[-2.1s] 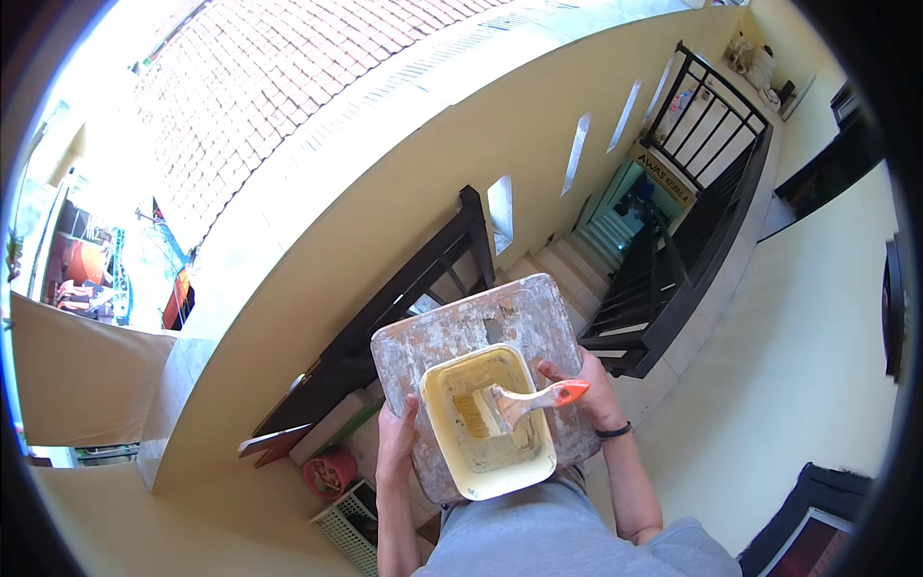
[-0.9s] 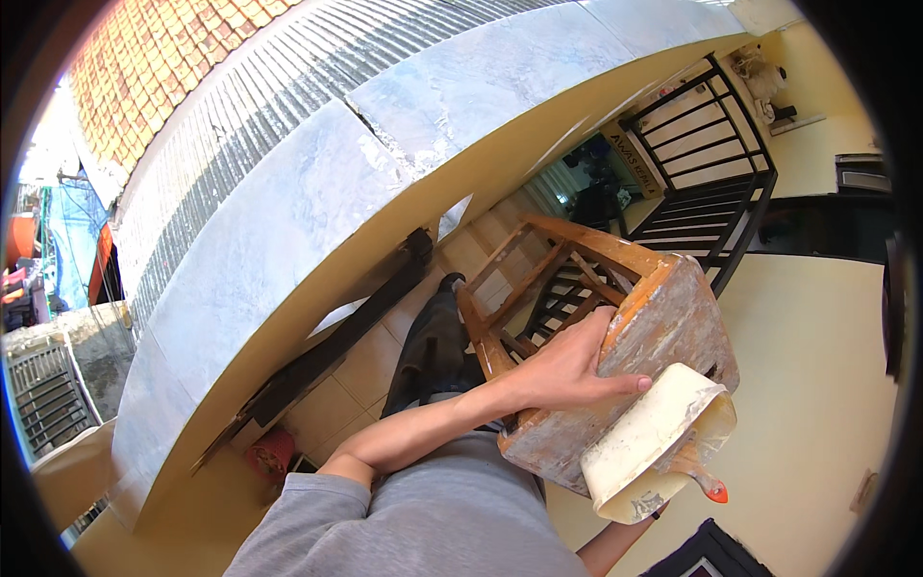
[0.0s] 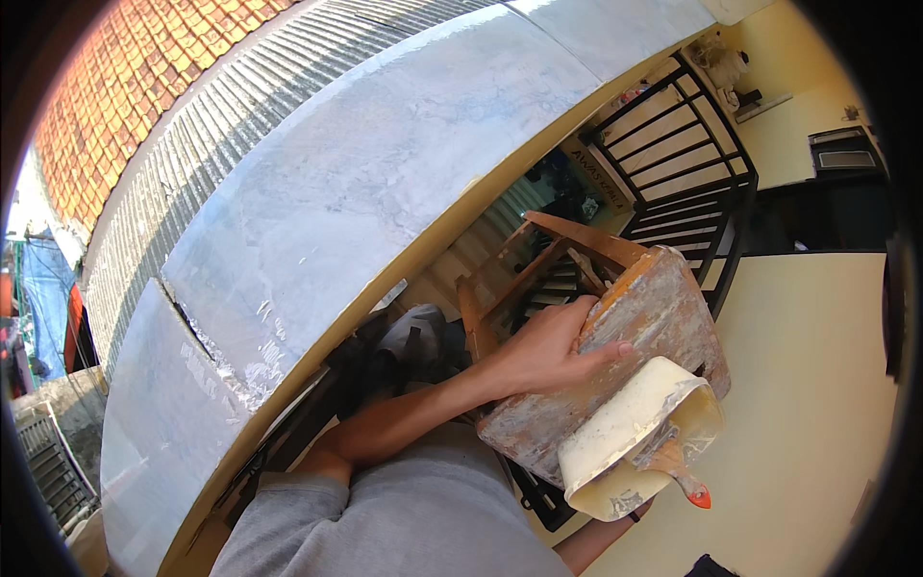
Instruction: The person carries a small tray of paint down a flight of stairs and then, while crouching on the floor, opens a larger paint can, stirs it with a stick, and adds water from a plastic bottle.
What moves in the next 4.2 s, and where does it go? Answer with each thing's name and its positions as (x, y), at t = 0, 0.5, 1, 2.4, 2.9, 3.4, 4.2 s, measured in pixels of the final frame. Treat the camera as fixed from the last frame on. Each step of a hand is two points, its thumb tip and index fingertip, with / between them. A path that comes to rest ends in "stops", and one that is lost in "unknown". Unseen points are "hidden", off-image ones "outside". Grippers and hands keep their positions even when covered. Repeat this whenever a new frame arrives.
paint-stained wooden stool: (606, 353) (585, 346) (612, 361) (609, 355) (609, 354) (598, 371) (600, 359)
yellow plastic paint tray: (639, 439) (594, 432) (588, 427) (612, 401) (606, 401) (567, 421) (600, 444)
paintbrush with orange-tipped handle: (669, 460) (621, 448) (611, 436) (637, 413) (630, 411) (592, 432) (623, 463)
left hand: (626, 355)/(603, 317) (581, 336)/(557, 309) (575, 338)/(552, 298) (606, 356)/(587, 294) (598, 355)/(581, 288) (558, 328)/(541, 305) (615, 356)/(586, 306)
right hand: (675, 434)/(642, 419) (658, 440)/(624, 418) (672, 436)/(641, 410) (685, 429)/(671, 395) (678, 425)/(653, 386) (656, 434)/(625, 418) (661, 460)/(633, 428)

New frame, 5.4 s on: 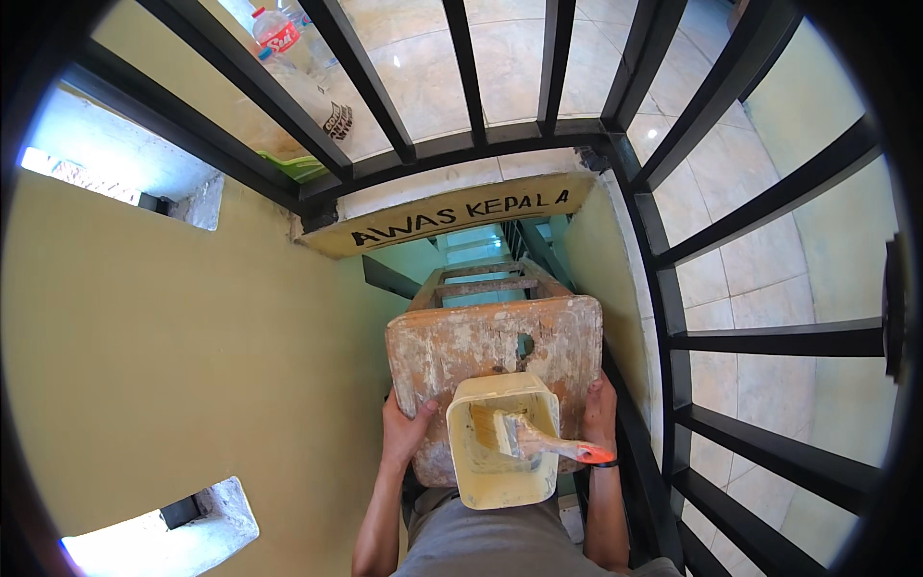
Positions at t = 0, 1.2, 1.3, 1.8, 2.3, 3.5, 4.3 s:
paint-stained wooden stool: (495, 368) (478, 353) (471, 356) (494, 368) (488, 377) (457, 339) (422, 301)
yellow plastic paint tray: (503, 439) (492, 411) (484, 417) (475, 420) (452, 393) (430, 328) (403, 284)
paintbrush with orange-tipped handle: (531, 440) (515, 406) (505, 409) (497, 411) (469, 383) (438, 311) (416, 274)
left hand: (436, 398)/(414, 377) (429, 383)/(404, 366) (424, 389)/(400, 373) (419, 392)/(406, 383) (395, 364)/(400, 360) (386, 305)/(387, 297) (359, 277)/(363, 272)
right hand: (598, 379)/(581, 361) (562, 355)/(552, 342) (552, 357)/(548, 343) (545, 357)/(548, 358) (529, 342)/(529, 357) (483, 285)/(481, 302) (458, 271)/(452, 277)

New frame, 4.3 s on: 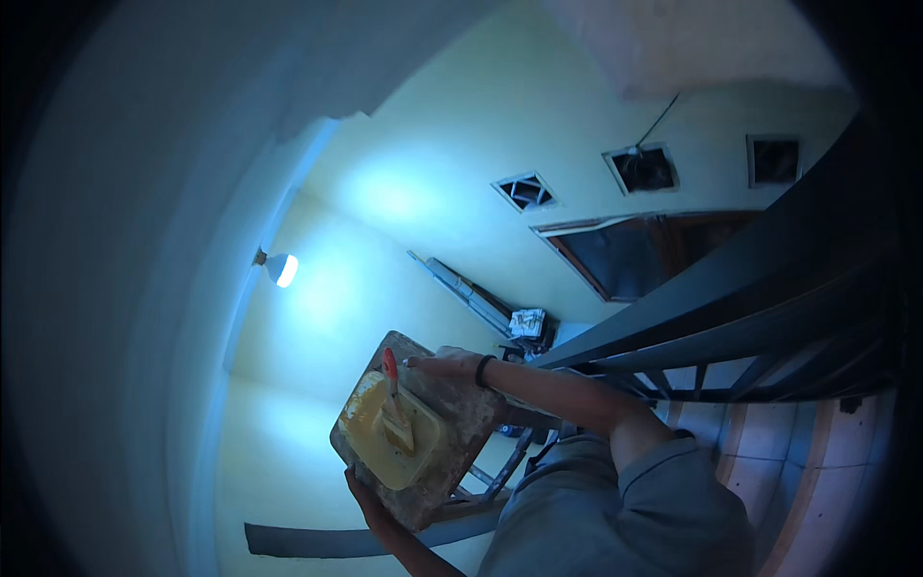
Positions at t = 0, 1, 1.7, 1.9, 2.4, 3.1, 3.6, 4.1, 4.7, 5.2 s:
paint-stained wooden stool: (433, 426) (429, 424) (411, 423) (411, 423) (409, 436) (404, 454) (413, 443) (423, 427) (452, 426) (462, 426)
yellow plastic paint tray: (391, 430) (386, 422) (401, 438) (405, 440) (428, 432) (430, 420) (440, 413) (462, 431) (482, 458) (493, 467)
paintbrush with orange-tipped handle: (394, 407) (377, 394) (389, 404) (391, 405) (413, 409) (413, 410) (426, 411) (449, 427) (481, 446) (490, 454)
left hand: (346, 460)/(359, 451) (362, 463)/(374, 455) (361, 468)/(372, 465) (366, 469)/(372, 463) (373, 468)/(376, 469) (375, 470)/(379, 468) (373, 466)/(381, 451) (390, 459)/(403, 441) (412, 443)/(442, 446) (418, 450)/(445, 451)
right hand: (406, 358)/(432, 371) (376, 353)/(388, 367) (379, 363)/(408, 377) (389, 365)/(412, 379) (392, 374)/(403, 384) (401, 378)/(404, 387) (430, 369)/(429, 367) (441, 357)/(439, 368) (485, 382)/(514, 389) (512, 391)/(522, 413)

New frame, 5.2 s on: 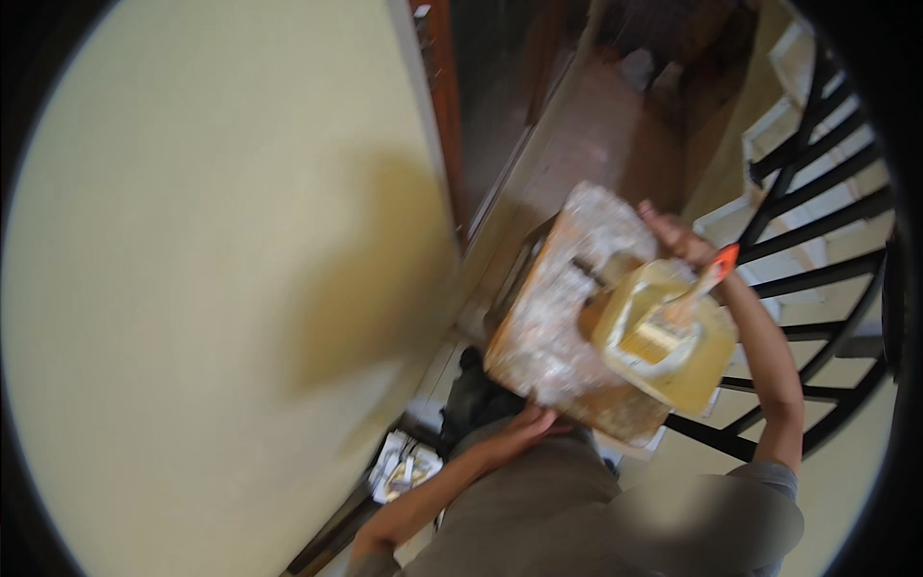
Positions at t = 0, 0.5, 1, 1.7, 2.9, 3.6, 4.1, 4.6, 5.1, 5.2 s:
paint-stained wooden stool: (584, 317) (598, 290) (546, 287) (557, 290) (515, 218) (518, 229) stops
yellow plastic paint tray: (665, 336) (661, 321) (603, 309) (587, 336) (513, 236) (516, 225) stops
paintbrush with orange-tipped handle: (675, 312) (658, 290) (599, 279) (602, 305) (523, 241) (529, 233) (542, 211) (588, 202) (559, 212) (549, 217)
left hand: (548, 408)/(561, 384) (545, 373)/(567, 348) (503, 346)/(521, 333) (494, 325)/(516, 319) (448, 204)/(464, 216) (457, 262)/(454, 271) (478, 255)/(467, 251) (555, 194)/(538, 184) (509, 218)/(485, 205) (483, 261)/(460, 253)
right hand: (645, 209)/(642, 247) (631, 192)/(628, 220) (587, 202)/(584, 215) (628, 232)/(623, 244) (552, 196)/(556, 220) (563, 200)/(567, 199) (562, 200)/(567, 194) (627, 209)/(631, 207) (576, 221)/(582, 217) (562, 226)/(563, 220)

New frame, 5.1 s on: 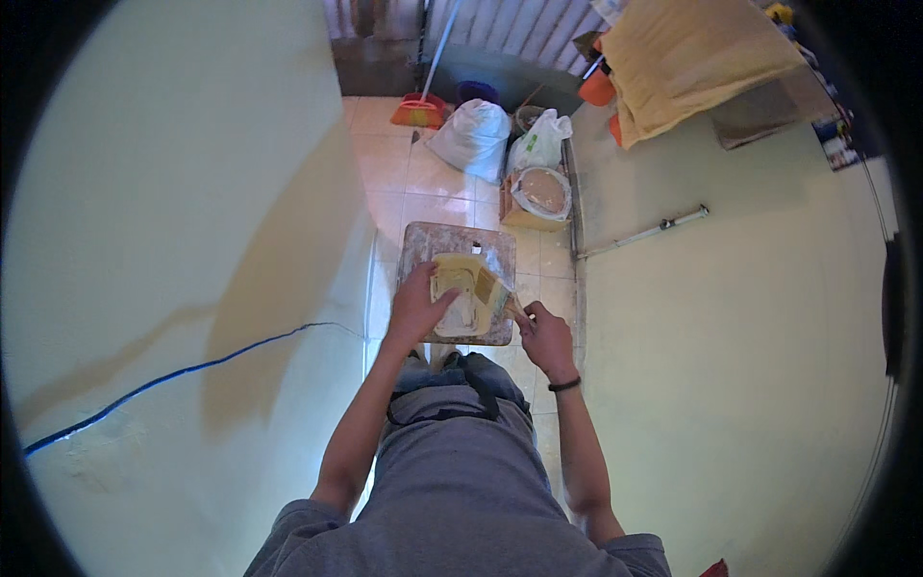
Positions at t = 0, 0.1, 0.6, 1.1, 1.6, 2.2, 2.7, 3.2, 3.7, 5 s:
yellow plastic paint tray: (459, 294) (459, 294) (459, 294) (459, 294) (455, 298) (428, 437) outside outside outside outside
paintbrush with orange-tipped handle: (503, 300) (489, 297) (461, 304) (466, 267) (453, 272) (432, 406) (444, 574) outside outside outside
left hand: (453, 294)/(434, 268) (410, 323)/(390, 303) (377, 466)/(400, 468) (362, 485)/(371, 480) (457, 332)/(464, 342) (446, 453)/(452, 463) outside outside outside outside
right hand: (516, 318)/(523, 314) (499, 313)/(503, 306) (469, 314)/(473, 314) (473, 265)/(474, 258) (454, 280)/(460, 280) (452, 409)/(446, 406) outside/(436, 572) outside outside outside

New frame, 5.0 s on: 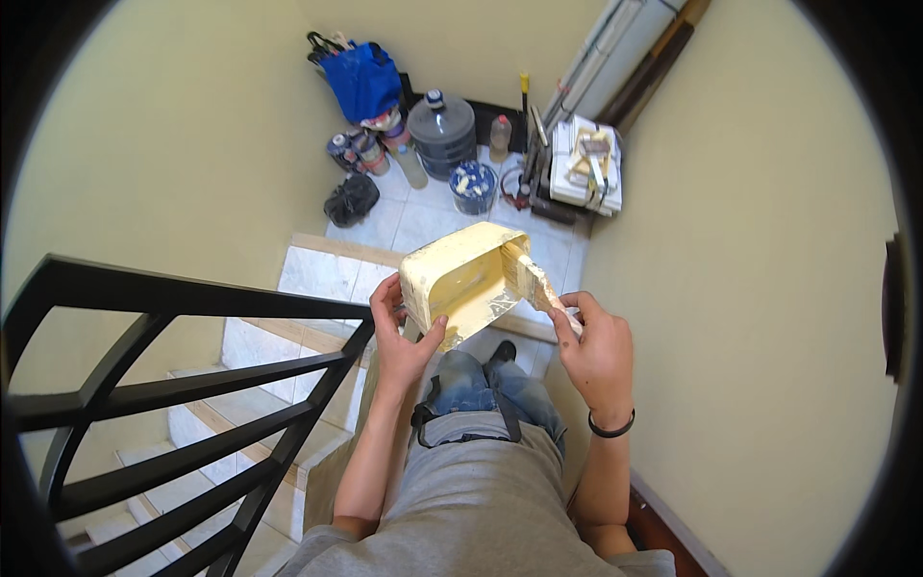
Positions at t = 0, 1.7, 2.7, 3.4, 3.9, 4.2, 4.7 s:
yellow plastic paint tray: (463, 284) (524, 256) stops
paintbrush with orange-tipped handle: (539, 288) (536, 256) stops
left hand: (444, 320)/(396, 278) (505, 264)/(496, 258) (464, 210)/(471, 181) (464, 209)/(473, 182) (471, 191)/(453, 174) (463, 188)/(451, 177) (473, 192)/(455, 174)
right hand: (558, 315)/(569, 308) (540, 253)/(545, 248) (478, 169)/(494, 171) (477, 178)/(498, 172) (458, 169)/(478, 161) stops

